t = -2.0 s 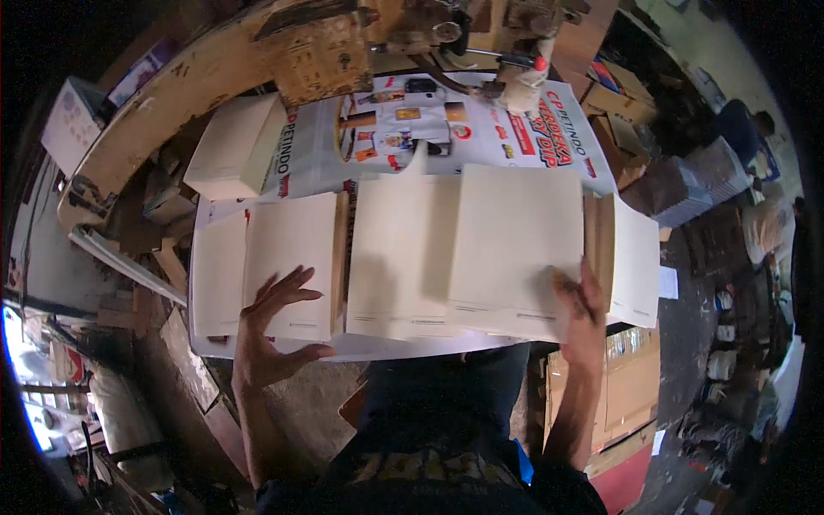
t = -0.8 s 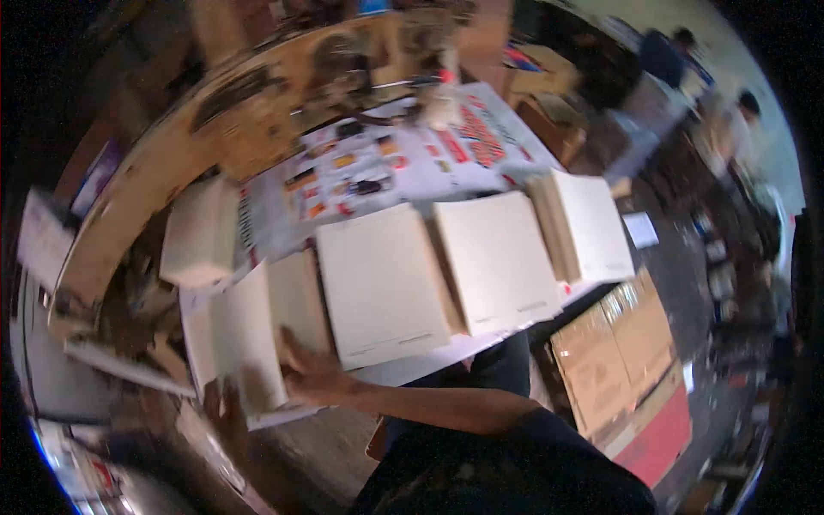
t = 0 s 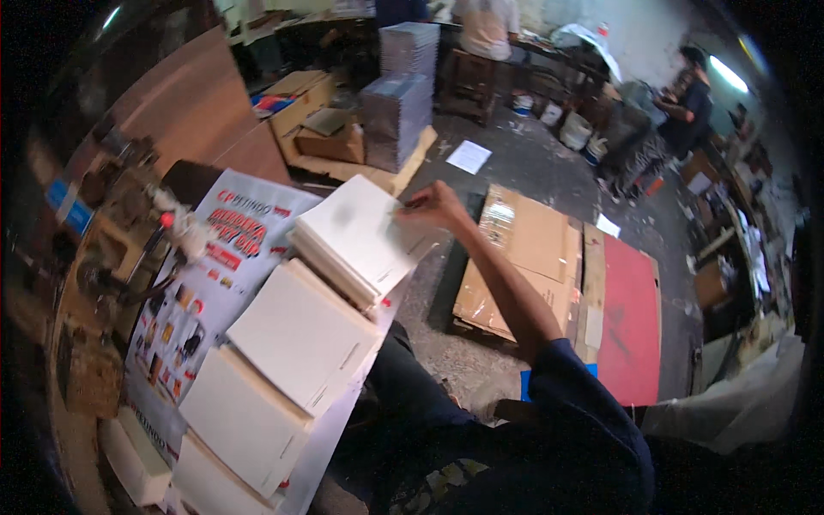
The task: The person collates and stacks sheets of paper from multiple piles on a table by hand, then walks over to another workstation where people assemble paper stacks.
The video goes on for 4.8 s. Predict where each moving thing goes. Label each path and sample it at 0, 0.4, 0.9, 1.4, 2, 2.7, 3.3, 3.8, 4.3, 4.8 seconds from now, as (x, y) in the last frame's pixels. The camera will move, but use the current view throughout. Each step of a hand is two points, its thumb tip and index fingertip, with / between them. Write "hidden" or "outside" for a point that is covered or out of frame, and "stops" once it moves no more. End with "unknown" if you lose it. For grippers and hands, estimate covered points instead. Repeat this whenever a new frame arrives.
bunch of cream paper sheets: (367, 232) (361, 236) (358, 235) (315, 325) (256, 397) (235, 416) outside (369, 217) (353, 282) (320, 326)
left hand: (186, 508)/(172, 513) (349, 354)/(331, 347) (277, 432)/(265, 428) (264, 459)/(261, 458) (265, 506)/(222, 487) outside outside (331, 358)/(316, 350) (279, 408)/(273, 406) (261, 464)/(258, 466)
right hand: (403, 202)/(408, 197) (397, 212)/(396, 205) (395, 207)/(391, 192) (334, 271)/(332, 280) (272, 373)/(266, 349) (239, 407)/(238, 373) (219, 501)/(206, 473) (395, 246)/(392, 226) (366, 278)/(363, 253) (327, 300)/(333, 287)

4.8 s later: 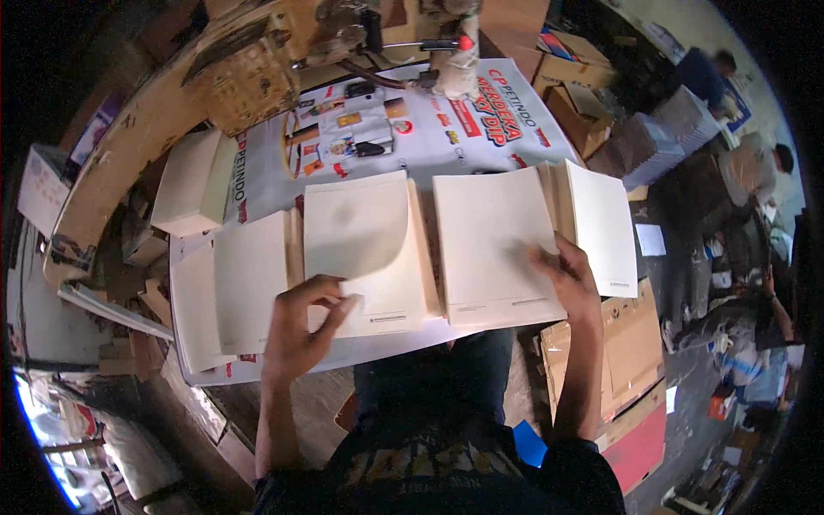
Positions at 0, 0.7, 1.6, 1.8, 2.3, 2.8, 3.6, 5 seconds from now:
bunch of cream paper sheets: (498, 247) (381, 257) (225, 288) (192, 293) stops
bunch of cream paper sheets: (601, 229) (601, 229) (601, 229) (601, 229) (601, 229) (614, 236) (502, 241) (312, 254)
left hand: (348, 303)/(343, 301) (256, 340)/(250, 332) (202, 330)/(188, 319) (179, 339)/(172, 332) (178, 294)/(162, 292) (530, 298)/(525, 277) (399, 315)/(395, 283) (178, 355)/(190, 341)
right hand: (543, 243)/(544, 236) (417, 251)/(423, 234) (244, 316)/(260, 274) (249, 341)/(239, 301) (631, 239)/(648, 240) (642, 243)/(646, 240) (558, 238)/(561, 227) (344, 263)/(376, 216)

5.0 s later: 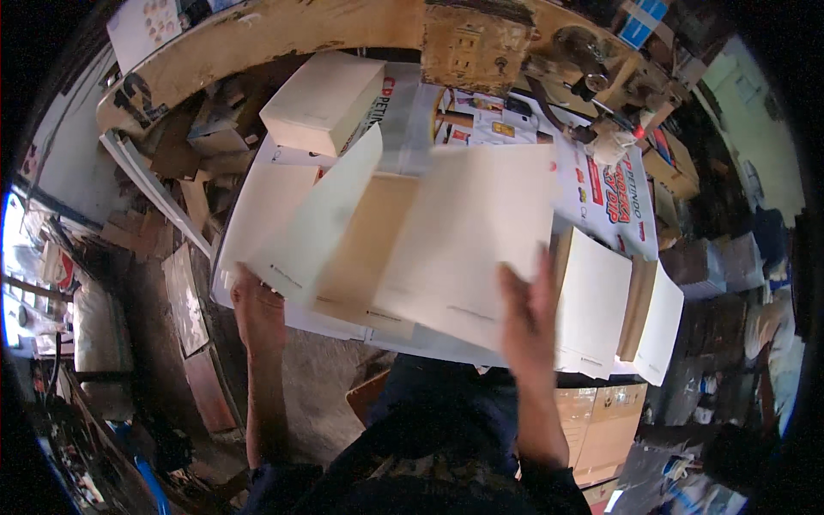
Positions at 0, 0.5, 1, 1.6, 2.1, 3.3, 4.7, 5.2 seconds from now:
bunch of cream paper sheets: (474, 242) (308, 231) (673, 325) (680, 356) (586, 309) (487, 242) (270, 224) (270, 224)
left hand: (238, 265)/(259, 256) (293, 255)/(276, 221) (574, 311)/(580, 288) (570, 318)/(561, 314) (498, 327)/(499, 302) (282, 258)/(285, 262) (585, 356)/(592, 338) (559, 330)/(556, 310)
right hand: (502, 266)/(537, 238) (380, 273)/(390, 227) (664, 368)/(672, 347) (669, 388)/(671, 386) (620, 328)/(625, 319) (514, 284)/(551, 256) (675, 346)/(673, 346) (678, 359)/(684, 353)

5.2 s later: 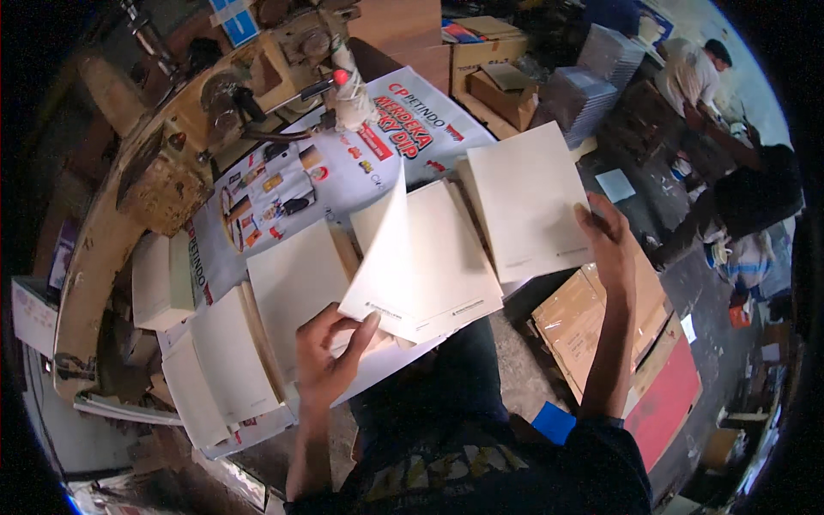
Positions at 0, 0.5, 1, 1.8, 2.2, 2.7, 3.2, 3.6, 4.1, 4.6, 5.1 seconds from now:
bunch of cream paper sheets: (532, 202) (434, 258) (382, 262) (331, 297) (297, 297) (232, 370) (215, 379) (267, 322) (598, 226) (432, 253) (427, 248)
left hand: (378, 324)/(369, 306) (339, 347)/(320, 336) (286, 349)/(291, 342) (253, 399)/(248, 397) (205, 412)/(225, 407) (209, 395)/(200, 392) (208, 402)/(192, 393) (251, 364)/(211, 338) (481, 302)/(462, 285) (358, 350)/(337, 322) (266, 378)/(257, 370)
right hand: (580, 208)/(585, 194) (485, 242)/(487, 234) (424, 266)/(436, 232) (366, 307)/(376, 268) (333, 308)/(340, 262) (267, 391)/(254, 350) (253, 381)/(236, 344) (315, 334)/(307, 302) (622, 255)/(627, 240) (489, 249)/(499, 230) (460, 259)/(470, 230)

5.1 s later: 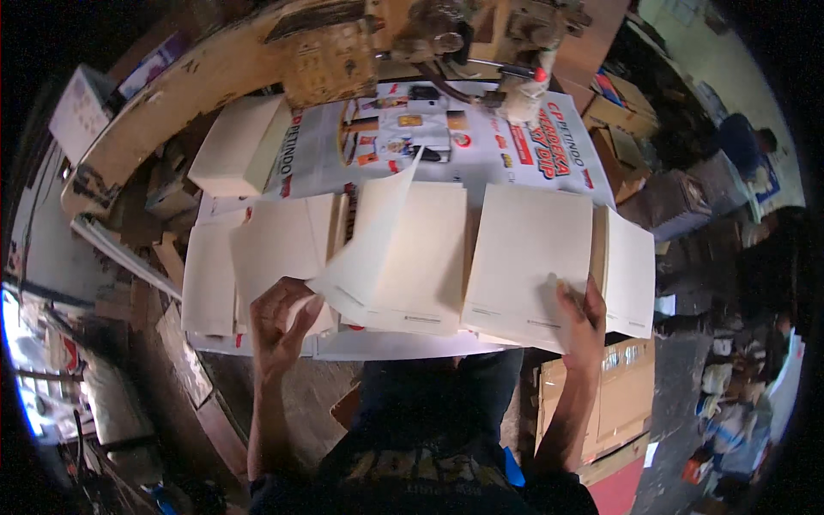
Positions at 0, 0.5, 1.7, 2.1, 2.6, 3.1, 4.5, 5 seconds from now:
bunch of cream paper sheets: (530, 264) (417, 257) (265, 261) (218, 270) stops
bunch of cream paper sheets: (628, 273) (628, 273) (628, 273) (628, 273) (628, 273) (628, 283) (429, 257) (421, 255)
left hand: (330, 303)/(321, 290) (294, 324)/(286, 315) (231, 276)/(219, 265) (191, 275)/(177, 267) (445, 263)/(448, 241) (539, 322)/(532, 313) (315, 343)/(300, 283) (279, 310)/(267, 316)
right hand: (554, 289)/(568, 270) (454, 282)/(471, 253) (329, 332)/(324, 292) outside/(457, 484) (650, 373)/(655, 354) (655, 297)/(660, 298) (482, 269)/(490, 242) (445, 280)/(463, 254)

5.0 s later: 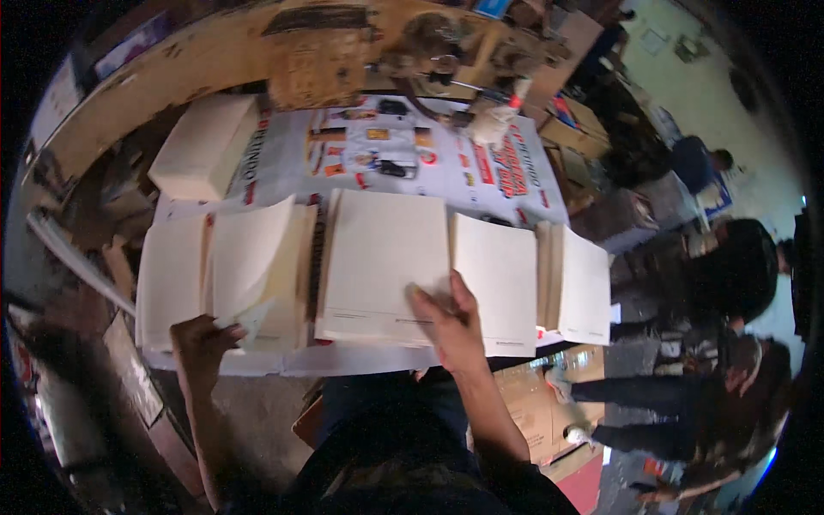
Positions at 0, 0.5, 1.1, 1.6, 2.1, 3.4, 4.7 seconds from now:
bunch of cream paper sheets: (386, 268) (343, 240) (234, 271) (202, 281) (303, 271) (539, 318) (390, 271)
left hand: (240, 324)/(226, 331) (176, 324)/(164, 305) (206, 296)/(198, 284) (178, 302)/(172, 280) (288, 297)/(250, 249) (444, 314)/(441, 299) (270, 342)/(260, 322)
right hand: (415, 294)/(430, 268) (382, 287)/(398, 246) (271, 323)/(282, 265) (266, 318)/(266, 266) (371, 300)/(356, 272) (566, 342)/(573, 326) (458, 269)/(443, 265)

